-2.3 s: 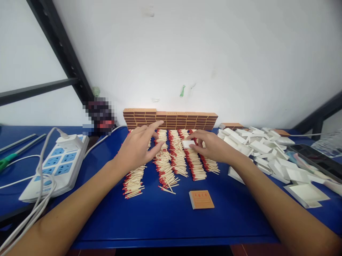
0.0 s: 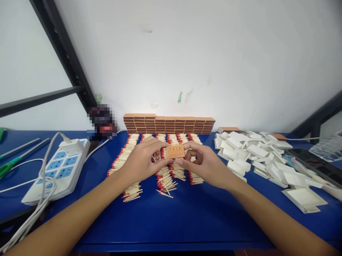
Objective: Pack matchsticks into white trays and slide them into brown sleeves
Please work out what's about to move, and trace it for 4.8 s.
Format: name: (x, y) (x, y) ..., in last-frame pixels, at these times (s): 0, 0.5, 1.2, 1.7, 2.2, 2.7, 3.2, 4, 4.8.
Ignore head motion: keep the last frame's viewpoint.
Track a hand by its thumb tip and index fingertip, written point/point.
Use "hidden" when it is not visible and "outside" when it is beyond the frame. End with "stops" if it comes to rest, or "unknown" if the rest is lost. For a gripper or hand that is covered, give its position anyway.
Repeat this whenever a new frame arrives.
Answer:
brown matchbox sleeve: (176, 151) (189, 135) (160, 115) stops
white cardboard tray: (165, 153) (162, 147) (159, 147) (158, 146) (141, 136) (139, 136) (127, 155) (112, 181) (97, 217)
bunch of red-tipped matchsticks: (165, 152) (162, 145) (161, 146) (159, 146) (141, 135) hidden hidden hidden hidden
left hand: (172, 159)/(170, 147) (165, 154)/(162, 142) (162, 152)/(160, 142) (161, 152)/(158, 142) (147, 138)/(144, 136) (144, 139)/(143, 137) (111, 106)/(129, 114) (103, 102)/(127, 117) (99, 102)/(127, 117)
right hand: (178, 158)/(181, 156) (192, 135)/(195, 142) (162, 118)/(164, 121) (163, 116)/(166, 118) (150, 139)/(145, 135) (143, 140)/(143, 142) (127, 159)/(129, 160) (111, 182)/(111, 176) (91, 234)/(101, 215)

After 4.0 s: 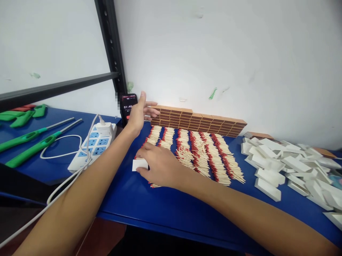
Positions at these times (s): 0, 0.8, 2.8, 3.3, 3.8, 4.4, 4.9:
white cardboard tray: (140, 165) (130, 194) hidden hidden hidden hidden hidden
white cardboard tray: hidden hidden hidden hidden hidden (249, 150) (231, 155)
left hand: (144, 87)/(158, 106) (139, 87)/(158, 106) (167, 107)/(167, 115) (171, 108)/(170, 116) (173, 112)/(171, 116) (182, 119)/(176, 122) (184, 124)/(180, 126)
right hand: (140, 166)/(138, 160) (130, 207)/(135, 193) unknown

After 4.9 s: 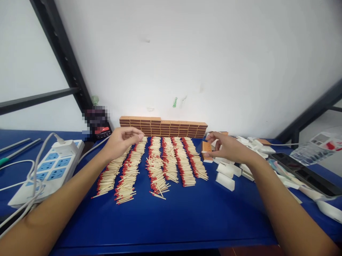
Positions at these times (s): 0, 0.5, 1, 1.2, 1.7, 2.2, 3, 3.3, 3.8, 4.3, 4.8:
brown matchbox sleeve: (207, 147) (168, 164) (166, 155) (173, 149) (171, 156) (171, 156) (166, 120) stops
white cardboard tray: (193, 158) (166, 169) (159, 151) (168, 142) (163, 158) (161, 158) (156, 151) (158, 152) (158, 152) (161, 160) (193, 183)
bunch of red-tipped matchsticks: hidden hidden hidden hidden hidden (161, 157) (156, 150) (158, 151) (158, 151) (160, 160) hidden
left hand: (146, 136)/(144, 137) (173, 171)/(168, 166) (172, 158)/(168, 146) (170, 160)/(165, 139) (168, 162)/(170, 150) (170, 167)/(168, 148) (162, 157)/(155, 146) (163, 158)/(156, 147) (166, 160)/(158, 148) (169, 167)/(165, 157) (164, 148)/(160, 146)
right hand: (203, 155)/(206, 144) (166, 165)/(165, 169) (170, 162)/(171, 160) (174, 155)/(174, 156) (171, 159)/(171, 157) (174, 155)/(178, 161) (166, 117)/(171, 123) (165, 119)/(171, 121) (173, 152)/(165, 144) (168, 164)/(161, 159) (194, 183)/(188, 181)

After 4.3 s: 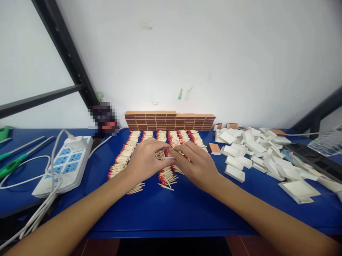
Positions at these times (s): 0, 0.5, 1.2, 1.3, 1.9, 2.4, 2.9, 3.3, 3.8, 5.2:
white cardboard tray: (167, 153) (200, 175) (200, 181) (200, 183) (216, 208) (208, 195) (233, 168) (234, 174) (234, 174) hidden
bunch of red-tipped matchsticks: (166, 153) hidden hidden hidden (198, 182) stops
brown matchbox sleeve: (215, 148) (215, 148) (215, 148) (215, 148) (215, 148) (215, 148) (215, 148) (215, 148) (213, 149) (176, 143)
single red-tipped matchstick: hidden hidden hidden hidden hidden hidden (212, 204) (203, 199) hidden hidden
left hand: (176, 160)/(171, 150) (171, 141)/(166, 138) (165, 134)/(162, 139) (166, 137)/(165, 141) (165, 135)/(163, 139) (164, 135)/(162, 139) (164, 137)/(163, 139) (166, 138)/(163, 139) (166, 141)/(163, 139) (174, 154)/(168, 140)
right hand: (174, 156)/(167, 151) (202, 175)/(195, 173) (204, 187)/(196, 173) (203, 189)/(195, 178) (222, 216)/(212, 203) (212, 197)/(208, 188) (220, 174)/(221, 165) (206, 195)/(210, 202) (216, 156)/(215, 148) (182, 139)/(185, 148)

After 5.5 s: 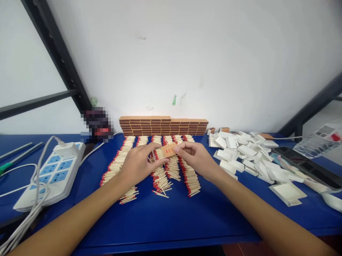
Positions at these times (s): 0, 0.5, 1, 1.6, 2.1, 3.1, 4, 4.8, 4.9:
brown matchbox sleeve: (168, 151) (160, 142) (162, 137) (178, 121) (174, 119) stops
white cardboard tray: (159, 154) (151, 148) (153, 143) (155, 144) (157, 146) (197, 166) (206, 174) (218, 189) (213, 199)
bunch of red-tipped matchsticks: (159, 153) (151, 147) (153, 142) (154, 143) (157, 144) hidden hidden (205, 178) (205, 178)
left hand: (168, 160)/(160, 147) (159, 150)/(151, 144) (157, 149)/(150, 142) (157, 150)/(149, 144) (159, 150)/(151, 144) (175, 164)/(166, 157) (162, 151)/(158, 157) stops
right hand: (174, 147)/(178, 154) (165, 136)/(171, 144) (168, 133)/(175, 142) (178, 121)/(185, 126) (175, 122)/(181, 118) (204, 169)/(195, 163) (212, 178)/(206, 170) (221, 195)/(215, 185) (218, 201)/(213, 193)

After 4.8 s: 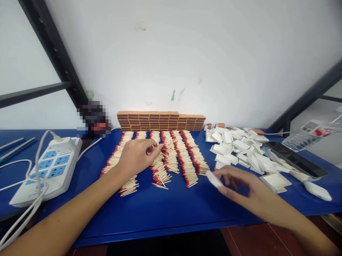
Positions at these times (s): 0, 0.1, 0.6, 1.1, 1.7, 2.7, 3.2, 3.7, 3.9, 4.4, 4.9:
white cardboard tray: (214, 180) (209, 189) hidden hidden hidden hidden hidden hidden hidden hidden hidden
brown matchbox sleeve: (208, 127) (208, 127) (208, 127) (211, 124) (175, 145) (169, 153) (169, 157) (173, 149) (171, 146) (173, 147) (194, 120)
white cardboard tray: hidden hidden hidden hidden (180, 139) (177, 155) (160, 157) (161, 150) (162, 147) (163, 149) (163, 145)
left hand: (160, 146)/(155, 152) (161, 146)/(155, 152) (163, 151)/(158, 154) (161, 151)/(158, 153) (177, 155)/(173, 151) (170, 159)/(168, 147) (172, 165)/(170, 152) (173, 151)/(170, 149) (171, 154)/(165, 143) (169, 155)/(163, 144) (164, 149)/(158, 140)
right hand: (217, 186)/(212, 177) (214, 191)/(209, 184) (222, 123)/(226, 125) (207, 124)/(215, 127) (173, 152)/(181, 140) (176, 156)/(170, 156) (171, 158)/(172, 161) (184, 146)/(176, 146) (181, 147)/(175, 138) (177, 152)/(174, 142) (195, 123)/(195, 117)

